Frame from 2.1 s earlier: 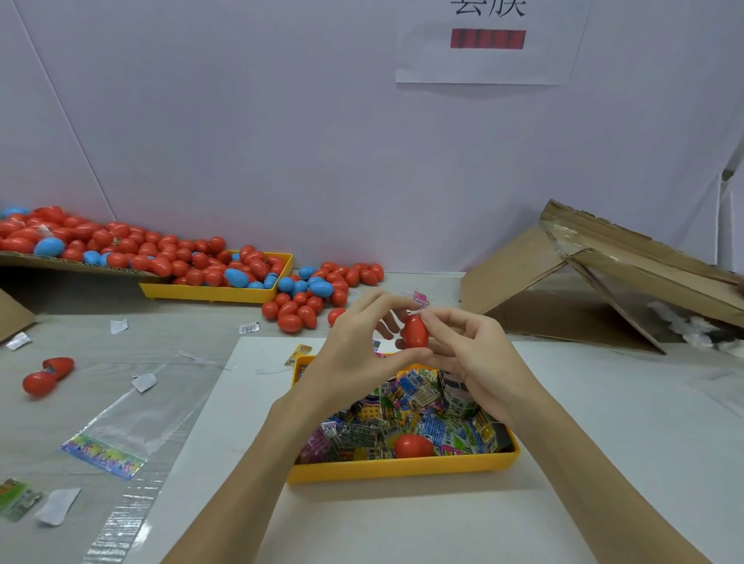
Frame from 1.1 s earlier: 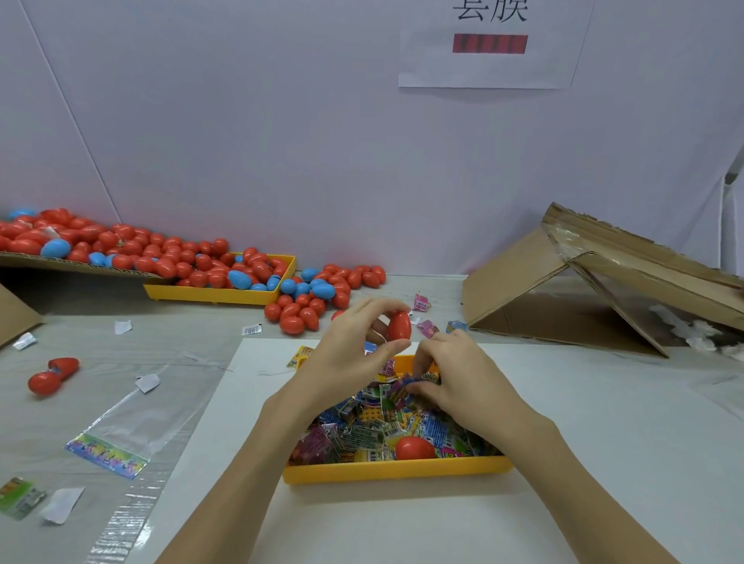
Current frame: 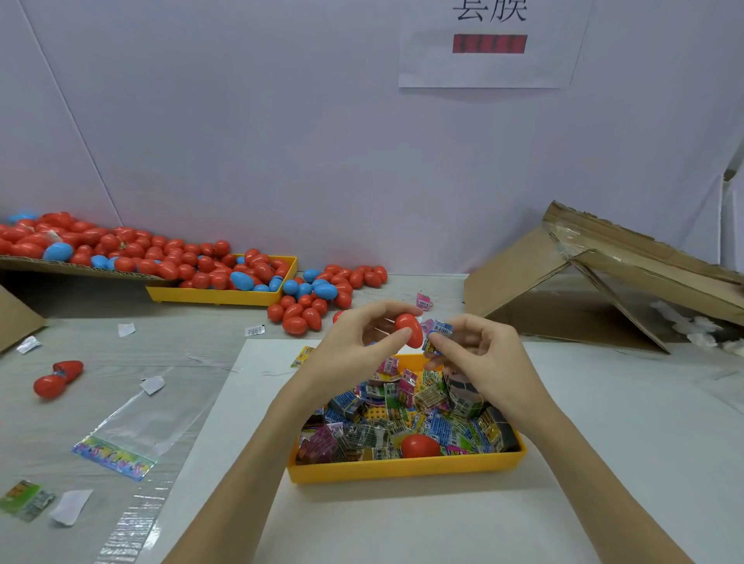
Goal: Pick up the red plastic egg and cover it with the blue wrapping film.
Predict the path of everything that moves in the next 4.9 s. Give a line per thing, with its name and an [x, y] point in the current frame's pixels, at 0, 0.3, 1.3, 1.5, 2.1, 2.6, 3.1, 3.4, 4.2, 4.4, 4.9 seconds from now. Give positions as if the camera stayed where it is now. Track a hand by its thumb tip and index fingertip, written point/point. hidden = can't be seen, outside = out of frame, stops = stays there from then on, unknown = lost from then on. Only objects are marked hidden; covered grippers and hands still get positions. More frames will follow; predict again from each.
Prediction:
left hand: [407, 332]/[419, 312] [410, 335]/[427, 319] [411, 333]/[429, 318] [412, 332]/[430, 319] [415, 335]/[433, 322] [419, 328]/[431, 318] [420, 332]/[431, 316] [422, 330]/[428, 313] [421, 328]/[430, 305] [420, 326]/[429, 301] [420, 322]/[427, 298]
right hand: [433, 336]/[430, 334] [431, 342]/[422, 340] [443, 324]/[432, 343] [437, 328]/[428, 347] [437, 330]/[430, 346] [445, 323]/[430, 327] [448, 323]/[430, 332] [430, 335]/[418, 327] stops

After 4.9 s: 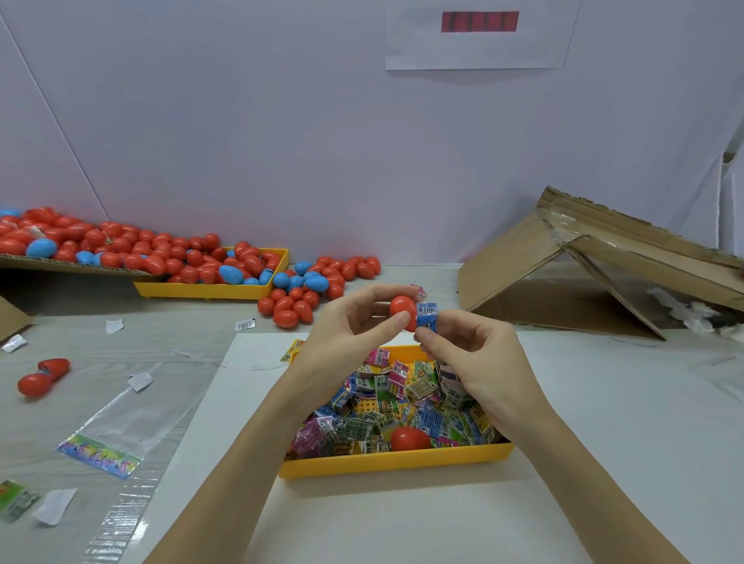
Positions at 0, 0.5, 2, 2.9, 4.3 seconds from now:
red plastic egg: [403, 312] [420, 309] [415, 316] [423, 322] [544, 206]
blue wrapping film: [427, 316] [439, 316] [434, 320] [435, 333] [539, 207]
left hand: [407, 312]/[415, 288] [403, 329]/[420, 283] [421, 338]/[420, 282] [419, 325]/[430, 281] [321, 316]/[319, 328]
right hand: [420, 328]/[416, 312] [422, 327]/[424, 311] [427, 316]/[415, 323] [429, 321]/[406, 324] [542, 217]/[540, 194]

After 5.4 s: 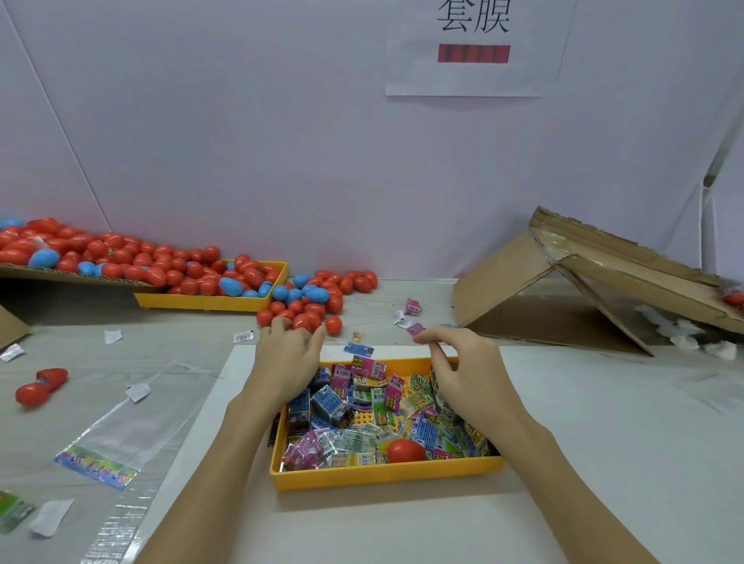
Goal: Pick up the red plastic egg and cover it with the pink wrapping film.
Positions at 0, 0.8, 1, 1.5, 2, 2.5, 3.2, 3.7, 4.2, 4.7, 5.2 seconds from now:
red plastic egg: [282, 320] [407, 343] [394, 324] [373, 327] [372, 323] [391, 330] [403, 346] stops
pink wrapping film: [393, 393] [393, 393] [393, 393] [394, 402] [424, 347] [437, 325] [420, 335] [419, 335] [419, 335] [431, 330] [427, 331]
left hand: [320, 327]/[316, 343] [414, 358]/[423, 310] [402, 333]/[401, 294] [388, 335]/[387, 297] [382, 314]/[394, 301] [391, 323]/[397, 304] [404, 336]/[400, 305] [402, 337]/[405, 305] [406, 345]/[413, 325] [407, 340]/[409, 321] [405, 334]/[413, 318]
right hand: [433, 341]/[415, 335] [412, 334]/[386, 346] [425, 321]/[392, 339] [390, 388]/[392, 383] [419, 342]/[416, 338] [439, 319]/[435, 319] [425, 331]/[423, 329] [425, 331]/[422, 325] [423, 335]/[416, 332] [431, 329]/[430, 328] [435, 333]/[423, 333]

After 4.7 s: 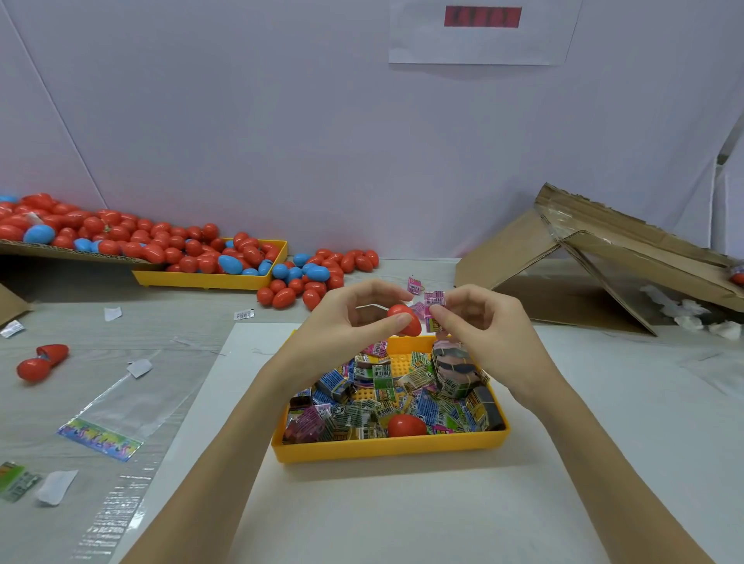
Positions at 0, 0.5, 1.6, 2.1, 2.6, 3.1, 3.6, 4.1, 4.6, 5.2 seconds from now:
red plastic egg: [405, 320] [406, 316] [400, 314] [400, 314] [403, 307] [403, 301] [407, 294] [410, 292] [411, 291] [409, 301]
pink wrapping film: [434, 306] [429, 307] [424, 319] [421, 321] [422, 314] [424, 306] [419, 309] [422, 305] [421, 301] [420, 308]
left hand: [409, 316]/[411, 297] [407, 310]/[416, 294] [408, 300]/[415, 291] [415, 300]/[414, 296] [416, 300]/[417, 289] [415, 296]/[416, 280] [415, 291]/[420, 279] [412, 291]/[421, 276] [419, 313]/[422, 272] [409, 319]/[409, 274]
right hand: [434, 306]/[432, 305] [437, 309]/[426, 310] [424, 313]/[413, 321] [423, 314]/[410, 326] [421, 315]/[410, 311] [420, 312]/[407, 307] [416, 305]/[396, 308] [416, 302]/[400, 308] [424, 298]/[397, 306] [418, 302]/[393, 311]

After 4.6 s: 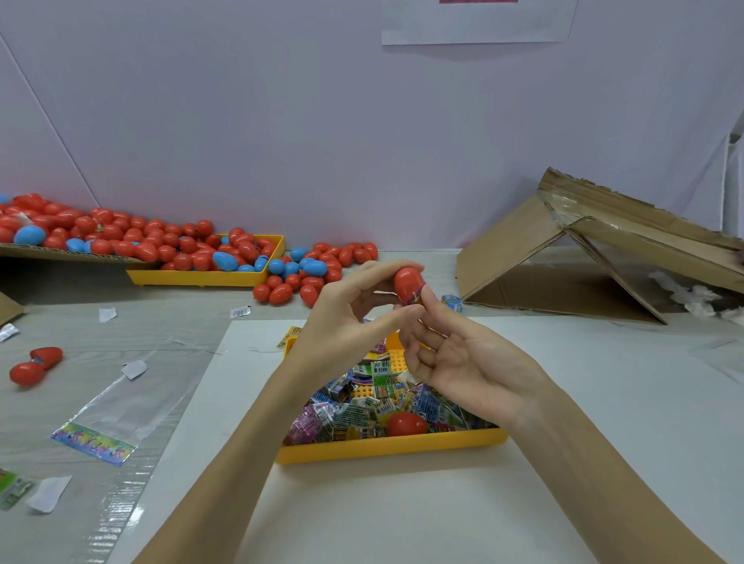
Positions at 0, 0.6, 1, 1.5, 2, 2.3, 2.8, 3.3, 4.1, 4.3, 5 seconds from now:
red plastic egg: [408, 285] [405, 296] [409, 291] [426, 294] [430, 296] [422, 292] [428, 312] [425, 300] [428, 313] [432, 314] [437, 336]
pink wrapping film: [417, 295] [416, 303] [418, 299] [425, 291] [428, 292] [422, 292] [423, 309] [425, 303] [429, 321] [434, 320] [438, 338]
left hand: [416, 308]/[419, 265] [406, 314]/[406, 267] [403, 302]/[405, 262] [409, 292]/[413, 271] [412, 288]/[415, 268] [410, 286]/[410, 264] [416, 301]/[417, 276] [411, 295]/[415, 276] [408, 316]/[408, 313] [420, 320]/[415, 305] [422, 328]/[422, 320]
right hand: [421, 292]/[394, 301] [415, 296]/[389, 306] [419, 290]/[391, 296] [410, 306]/[419, 281] [410, 305]/[421, 274] [416, 306]/[416, 276] [423, 285]/[399, 284] [431, 284]/[405, 281] [427, 291]/[403, 299] [432, 288]/[406, 299] [427, 298]/[411, 314]

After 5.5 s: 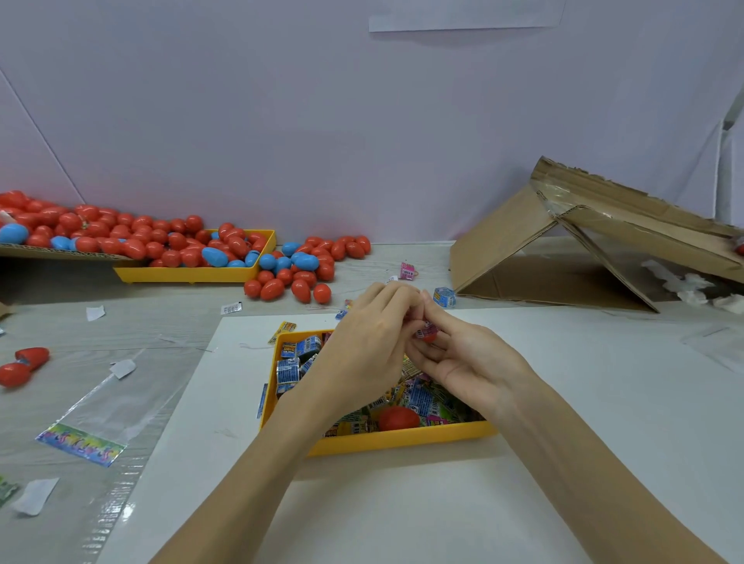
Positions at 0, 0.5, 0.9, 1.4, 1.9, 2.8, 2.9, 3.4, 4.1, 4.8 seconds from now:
red plastic egg: [427, 331] [423, 319] [403, 288] [406, 274] [404, 272] [398, 276] [401, 278] [401, 275] [379, 278] [389, 295]
pink wrapping film: [428, 331] [424, 323] [411, 293] [413, 275] [416, 275] [407, 276] [411, 278] [406, 276] [413, 284] [418, 297]
left hand: [409, 317]/[411, 322] [411, 314]/[417, 296] [401, 292]/[400, 271] [388, 265]/[398, 258] [383, 261]/[392, 250] [392, 274]/[395, 251] [393, 275]/[396, 254] [389, 267]/[399, 247] [410, 298]/[402, 263] [394, 296]/[410, 262]
right hand: [415, 294]/[401, 310] [422, 284]/[396, 306] [416, 281]/[392, 286] [430, 270]/[407, 274] [416, 278]/[418, 267] [419, 275]/[406, 259] [417, 277]/[407, 263] [418, 280]/[413, 255] [415, 294]/[412, 284] [422, 288]/[415, 280]

